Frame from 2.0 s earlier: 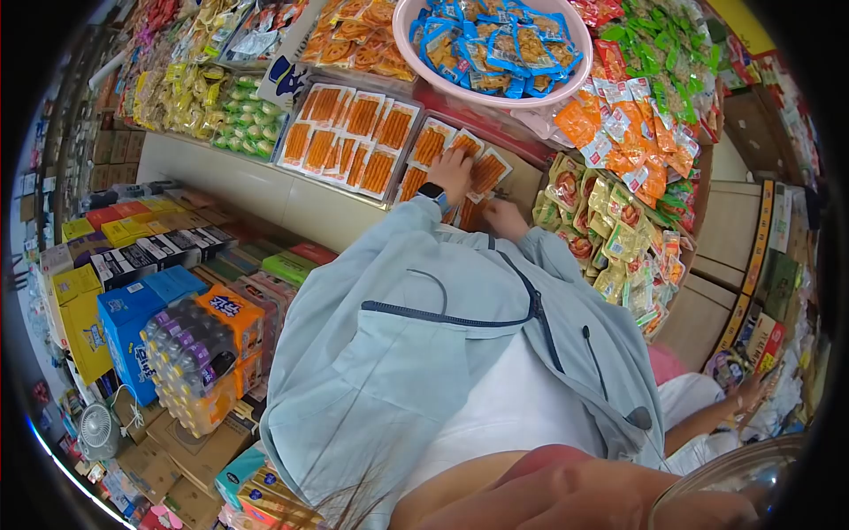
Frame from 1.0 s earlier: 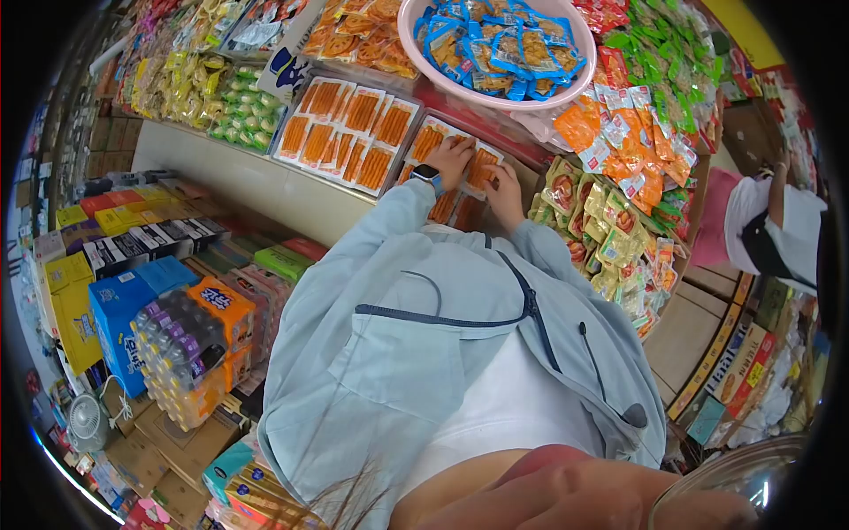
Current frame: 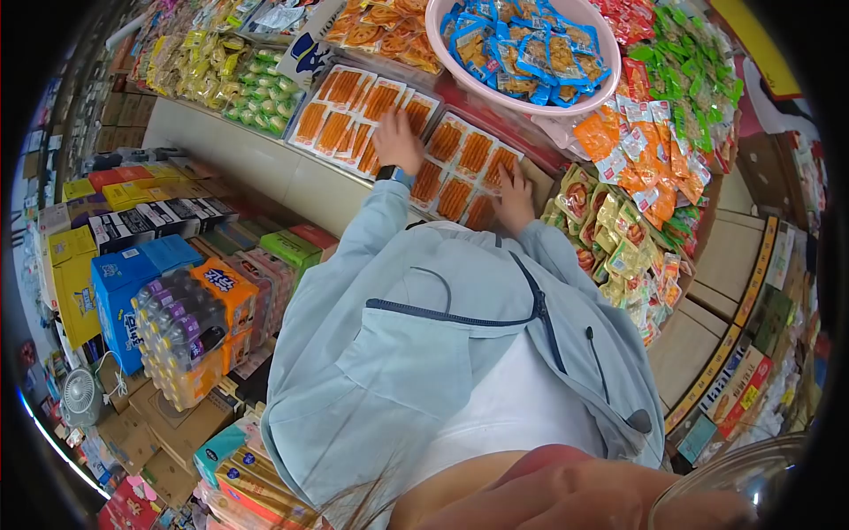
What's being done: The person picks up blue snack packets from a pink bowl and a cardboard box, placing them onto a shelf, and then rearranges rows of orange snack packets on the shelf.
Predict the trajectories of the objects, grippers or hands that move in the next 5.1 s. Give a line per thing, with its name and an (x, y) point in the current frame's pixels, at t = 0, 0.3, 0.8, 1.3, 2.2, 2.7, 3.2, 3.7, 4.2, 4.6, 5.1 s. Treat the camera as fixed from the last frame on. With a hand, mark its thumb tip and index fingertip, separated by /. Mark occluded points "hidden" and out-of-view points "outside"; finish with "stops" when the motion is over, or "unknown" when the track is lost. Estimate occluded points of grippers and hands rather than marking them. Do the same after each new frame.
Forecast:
orange snack stick packet: (381, 102) (383, 99) (476, 155) (524, 183) stops
orange snack stick packet: hidden hidden hidden hidden hidden hidden (342, 129) (346, 138) (357, 136) (484, 191) (508, 222)
left hand: (413, 136)/(403, 111) (388, 115)/(372, 98) (465, 172)/(460, 156) (464, 206)/(466, 186) (378, 131)/(381, 106) (359, 149)/(350, 120) (350, 140)/(352, 121) (352, 151)/(348, 123) (362, 149)/(366, 125) (389, 144)/(394, 114) (357, 115)/(359, 92)
right hand: (497, 198)/(500, 164) (497, 195)/(507, 164) (490, 192)/(493, 176) (527, 187)/(541, 161) (493, 220)/(518, 206) (479, 232)/(507, 224) (480, 232)/(507, 224) unknown

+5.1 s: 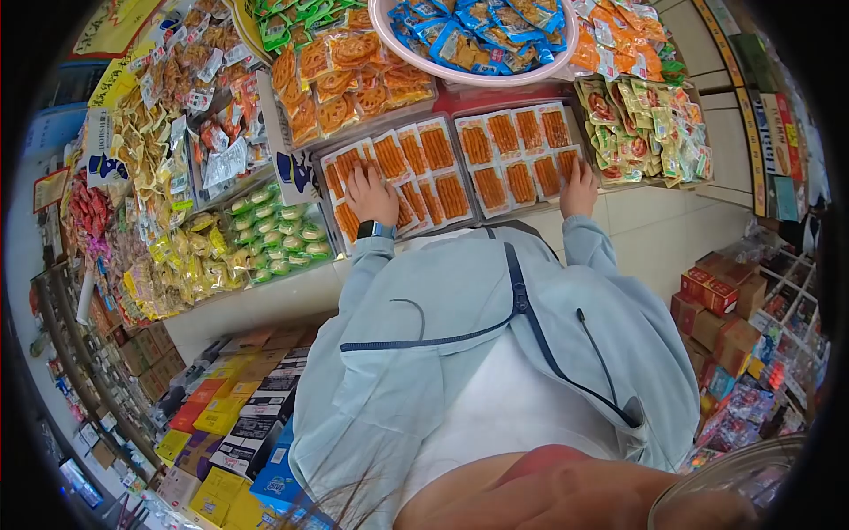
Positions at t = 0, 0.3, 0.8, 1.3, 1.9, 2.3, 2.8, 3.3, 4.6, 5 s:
orange snack stick packet: (353, 167) (353, 167) (352, 164) (376, 161) (560, 166) (567, 168) (566, 170) (566, 170) (566, 170) hidden
orange snack stick packet: hidden hidden hidden hidden hidden hidden hidden (391, 206) (467, 176) (567, 169)
left hand: (386, 184)/(370, 164) (381, 184)/(361, 164) (376, 170)/(339, 157) (390, 169)/(363, 149) (432, 190)/(411, 163) (405, 205)/(384, 179) (421, 204)/(390, 183) (410, 213)/(381, 197) (480, 183)/(447, 156) (423, 202)/(401, 175)
right hand: (568, 182)/(576, 159) (565, 183)/(571, 160) (563, 183)/(570, 159) (557, 181)/(564, 159) (561, 165)/(571, 153) (565, 173)/(571, 152) (562, 175)/(569, 154) (564, 176)/(570, 154) (481, 194)/(474, 183) (567, 178)/(575, 170)

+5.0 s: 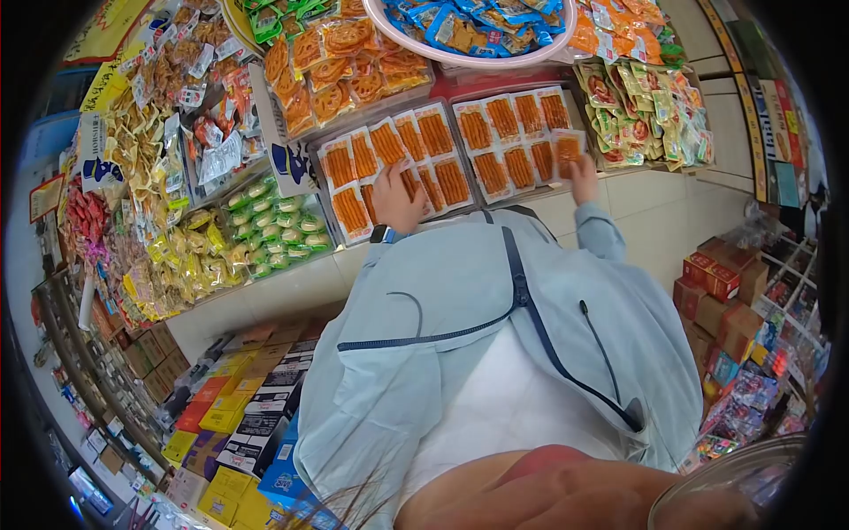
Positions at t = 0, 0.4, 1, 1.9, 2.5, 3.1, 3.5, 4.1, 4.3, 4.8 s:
orange snack stick packet: hidden (408, 190) (407, 191) (498, 163) (516, 163) stops
orange snack stick packet: hidden hidden (387, 145) (387, 145) (387, 144) (415, 143) (475, 125) (475, 124) (475, 124) hidden
orange snack stick packet: hidden hidden hidden hidden hidden hidden hidden (409, 139) (408, 139) (477, 119)
left hand: (423, 189)/(400, 162) (422, 216)/(400, 166) (411, 211)/(402, 182) (418, 199)/(403, 172) (406, 159)/(385, 130) (426, 165)/(408, 118) (482, 143)/(480, 110) (424, 156)/(402, 119) (425, 161)/(404, 121) (517, 142)/(507, 106)
right hand: (568, 162)/(576, 153) (566, 171)/(576, 145) (556, 176)/(567, 151) (508, 155)/(511, 144) (503, 183)/(504, 162) (515, 182)/(517, 162) (512, 186)/(515, 166) stops

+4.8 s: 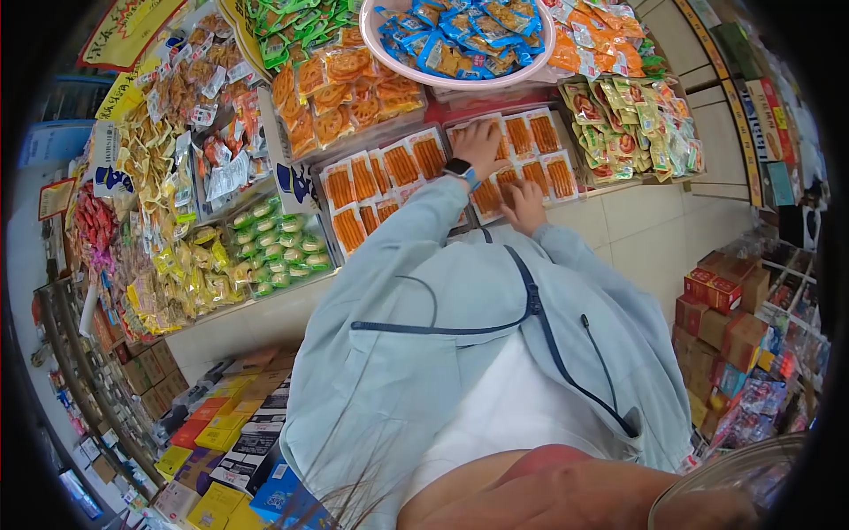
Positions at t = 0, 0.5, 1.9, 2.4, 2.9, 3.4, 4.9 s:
orange snack stick packet: hidden hidden (382, 166) (399, 158) (516, 181) (510, 186) (510, 186)
left hand: (507, 162)/(496, 128) (453, 155)/(447, 134) (413, 176)/(390, 152) (397, 156)/(387, 146) (444, 196)/(436, 167) (434, 232)/(419, 188) (466, 223)/(446, 181)
right hand: (502, 208)/(507, 184) (503, 208)/(507, 185) (511, 196)/(516, 177) (507, 198)/(513, 178) (522, 188)/(528, 172) (523, 197)/(521, 180) (521, 201)/(526, 182)

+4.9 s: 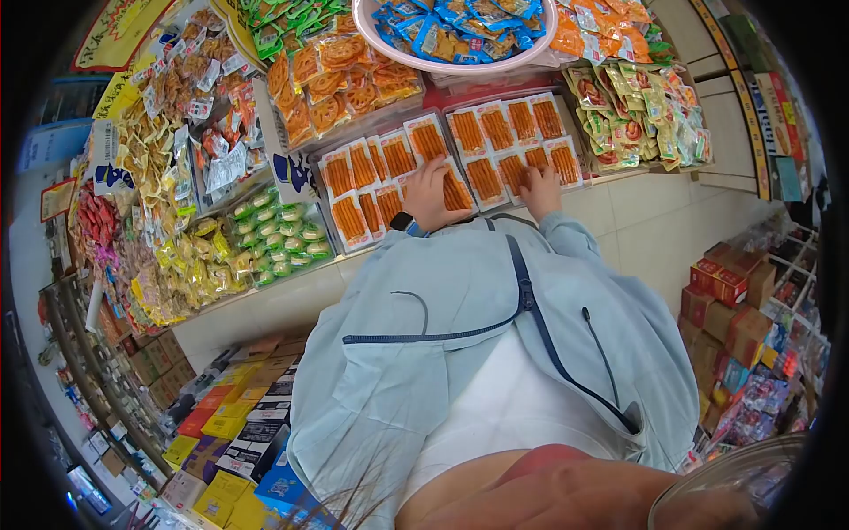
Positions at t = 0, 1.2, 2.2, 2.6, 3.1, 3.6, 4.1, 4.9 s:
orange snack stick packet: hidden (418, 197) (434, 181) (493, 160) (523, 119) stops
orange snack stick packet: hidden hidden hidden hidden hidden (413, 199) (412, 196) (556, 154)
left hand: (467, 211)/(446, 167) (430, 214)/(413, 176) (448, 201)/(422, 158) (465, 201)/(450, 155) (427, 217)/(405, 180) (424, 220)/(405, 182) (420, 218)/(399, 182) (439, 201)/(423, 168)
right hand: (524, 188)/(528, 168) (530, 175)/(528, 152) (524, 177)/(529, 152) (505, 165)/(510, 143) (522, 132)/(525, 108) (521, 172)/(519, 151) (523, 177)/(521, 155) (554, 159)/(568, 141)

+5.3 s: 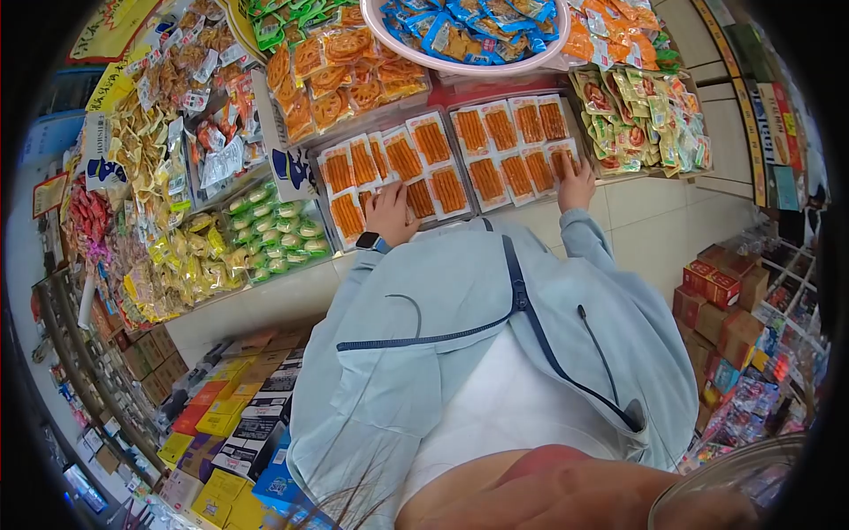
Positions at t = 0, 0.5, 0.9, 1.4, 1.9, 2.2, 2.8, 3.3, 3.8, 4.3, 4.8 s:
orange snack stick packet: hidden (395, 206) (432, 195) (558, 124) stops
orange snack stick packet: hidden hidden hidden hidden (418, 200) (418, 200) (423, 194) (440, 193) (490, 181) stops
left hand: (416, 222)/(404, 186) (405, 228)/(397, 189) (446, 211)/(430, 173) (428, 204)/(410, 171) (405, 224)/(400, 193) (401, 224)/(396, 192) (451, 214)/(436, 172) (444, 218)/(423, 178) (492, 204)/(484, 163) (456, 171)/(443, 139) (440, 164)/(428, 123)
right hand: (564, 176)/(569, 152) (559, 178)/(570, 156) (500, 182)/(500, 159) (563, 130)/(574, 111) (552, 128)/(554, 104) (551, 125)/(553, 102) (508, 190)/(496, 175) (511, 193)/(503, 173) (511, 187)/(510, 169) (498, 202)/(501, 171) (496, 206)/(499, 172)

